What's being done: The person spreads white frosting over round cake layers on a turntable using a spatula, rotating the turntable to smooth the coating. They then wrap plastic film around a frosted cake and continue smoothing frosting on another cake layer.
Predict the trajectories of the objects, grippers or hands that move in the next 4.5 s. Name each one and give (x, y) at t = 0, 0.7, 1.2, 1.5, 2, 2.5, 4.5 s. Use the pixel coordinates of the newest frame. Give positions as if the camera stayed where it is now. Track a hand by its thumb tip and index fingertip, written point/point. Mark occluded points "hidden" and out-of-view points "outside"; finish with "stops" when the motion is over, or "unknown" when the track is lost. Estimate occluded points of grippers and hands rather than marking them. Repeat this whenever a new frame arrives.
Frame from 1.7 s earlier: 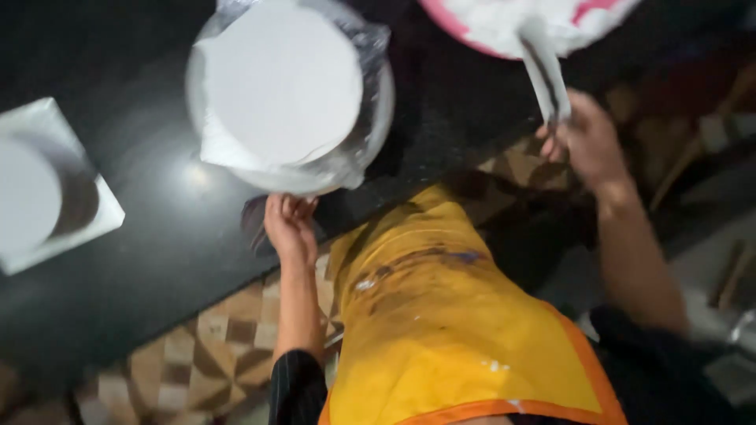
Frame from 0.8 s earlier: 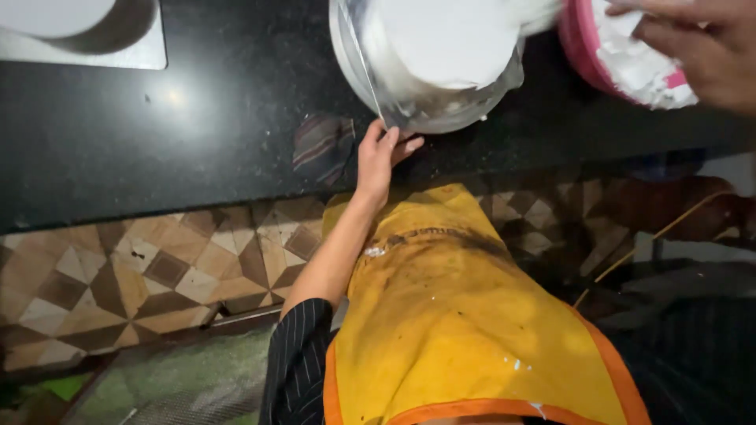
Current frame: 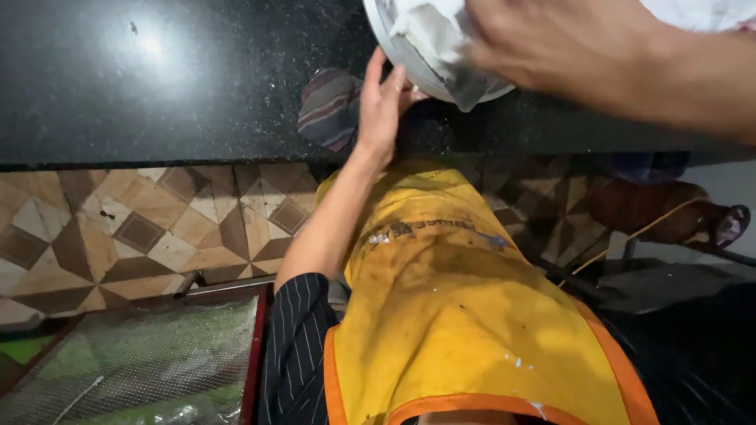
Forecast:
large white frosted cake on foil board: (435, 29) (427, 27) (411, 35) (392, 25) (402, 32) (421, 41) (380, 32)
round metal cake turntable: (431, 53) (427, 58) (414, 60) (411, 62) (407, 56) (407, 53) (395, 52)
left hand: (400, 69)/(391, 42) (380, 47)/(395, 37) (373, 49)/(391, 53) (386, 66)/(395, 63) (373, 51)/(392, 49) (369, 34)/(384, 37) (371, 59)/(392, 60)
right hand: (522, 34)/(507, 16) (531, 25)/(500, 16) (491, 48)/(511, 25) (483, 45)/(498, 16) (499, 52)/(518, 12) (484, 44)/(508, 16) (449, 43)/(469, 7)

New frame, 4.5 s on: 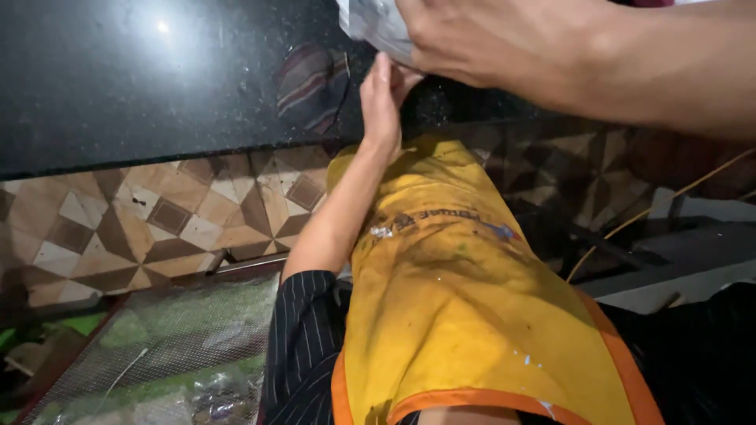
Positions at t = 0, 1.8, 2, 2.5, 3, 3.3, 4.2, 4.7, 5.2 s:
metal icing spatula: hidden hidden (488, 60) (608, 109) (510, 51) (491, 67) (543, 73) (520, 112) (498, 24)
large white frosted cake on foil board: (372, 17) (386, 22) (414, 11) outside outside outside outside outside outside
round metal cake turntable: (387, 38) (367, 32) (381, 40) outside outside outside outside outside outside
left hand: (362, 49)/(386, 46) (336, 42)/(363, 35) (282, 27)/(320, 13) (303, 55)/(320, 51) outside (387, 97)/(393, 88) outside (361, 133)/(373, 124) (487, 157)/(531, 116)
right hand: (430, 37)/outside (488, 32)/outside (549, 50)/(564, 39) (597, 144)/(617, 116) (526, 92)/(522, 87) (509, 100)/(509, 95) (552, 130)/(548, 117) (513, 152)/(525, 128) (513, 74)/(523, 45)

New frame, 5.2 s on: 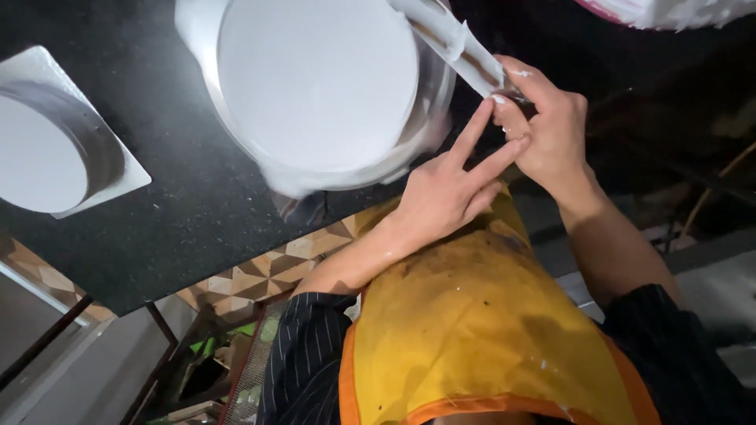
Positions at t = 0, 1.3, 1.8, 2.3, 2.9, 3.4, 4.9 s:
metal icing spatula: (463, 52) (607, 27) (438, 119) (435, 115) (426, 104) (407, 131) (276, 203)
large white frosted cake on foil board: (317, 76) (283, 48) (312, 57) (334, 67) (366, 70) (374, 70) (277, 67)
round metal cake turntable: (331, 83) (300, 58) (322, 64) (341, 75) (368, 81) (372, 81) (290, 85)
dark striped cloth: (300, 207) (300, 207) (300, 207) (300, 207) (300, 207) (300, 207) (249, 243)
left hand: (495, 186)/(523, 144) (120, 68)/(166, 57) (441, 204)/(462, 169) (434, 217)/(460, 172) (426, 214)/(457, 169) (396, 219)/(421, 195) (229, 237)/(235, 204)
right hand: (498, 96)/(499, 62) (589, 83)/(610, 48) (480, 185)/(473, 136) (471, 184)/(462, 135) (464, 179)/(454, 128) (475, 198)/(466, 158) (359, 227)/(359, 209)

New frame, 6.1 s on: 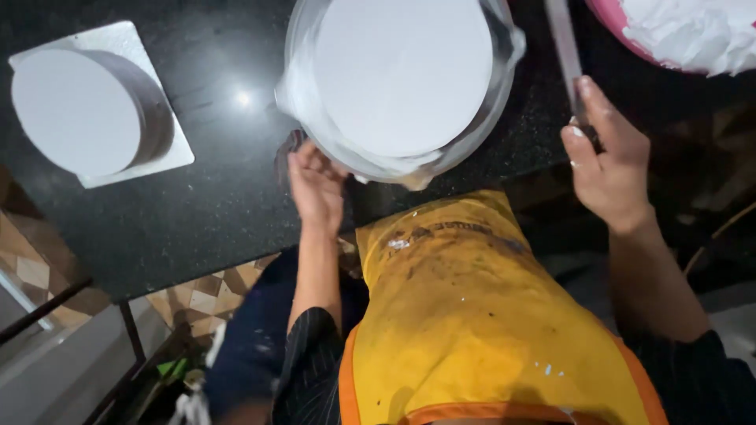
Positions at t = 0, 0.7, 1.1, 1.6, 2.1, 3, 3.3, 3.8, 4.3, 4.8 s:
metal icing spatula: (569, 61) (503, 51) (460, 64) (385, 118) (423, 117) (493, 43) (481, 55) (389, 100) (417, 111) (629, 37)
large white frosted cake on foil board: (403, 68) (404, 69) (404, 71) (407, 70) (373, 55) (386, 60) (387, 69) (393, 73) (407, 62) (389, 38)
round metal cake turntable: (399, 78) (399, 79) (397, 82) (400, 80) (373, 68) (382, 73) (383, 82) (385, 84) (396, 73) (391, 52)
left hand: (305, 159)/(336, 145) (310, 156)/(334, 150) (317, 162)/(338, 152) (325, 162)/(343, 153) (252, 83)/(275, 84) (299, 131)/(314, 135) (302, 135)/(317, 138) (303, 138)/(318, 141) (328, 151)/(344, 153) (317, 156)/(320, 149)
right hand: (567, 128)/(583, 87) (526, 111)/(529, 75) (498, 128)/(492, 92) (450, 175)/(434, 140) (492, 179)/(468, 160) (509, 104)/(514, 64) (499, 109)/(500, 72) (444, 163)/(432, 129) (489, 176)/(489, 126) (609, 76)/(630, 40)

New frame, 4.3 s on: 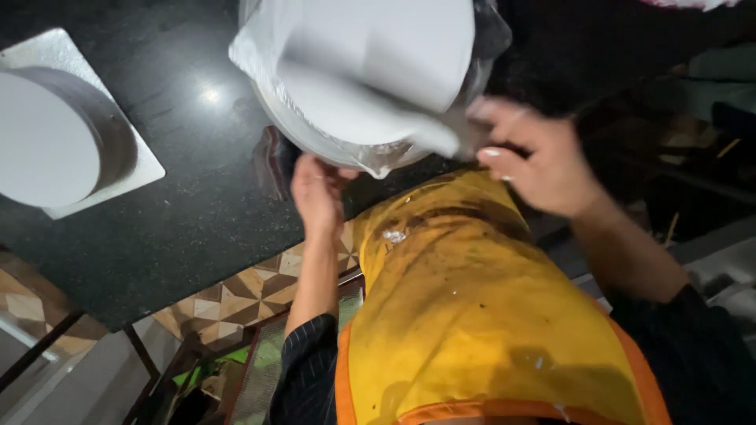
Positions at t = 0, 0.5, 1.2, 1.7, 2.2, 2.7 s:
metal icing spatula: (396, 109) outside (408, 105) (477, 54) (450, 35) (349, 84)
large white frosted cake on foil board: (378, 53) (354, 30) (364, 60) (331, 74) (341, 70) (342, 69)
round metal cake turntable: (369, 66) (359, 46) (372, 78) (338, 90) (340, 85) (337, 83)
dark striped cloth: (273, 162) (273, 162) (289, 192) (269, 206) stops
left hand: (313, 157)/(330, 155) (302, 164)/(303, 155) (291, 195)/(274, 184) (277, 160)/(261, 138) (277, 158)/(276, 137) (283, 158)/(282, 136)
right hand: (481, 167)/(475, 114) (600, 31)/outside (470, 183)/(465, 185) (511, 119)/(498, 72) (484, 83)/(469, 46) (419, 146)/(399, 115)

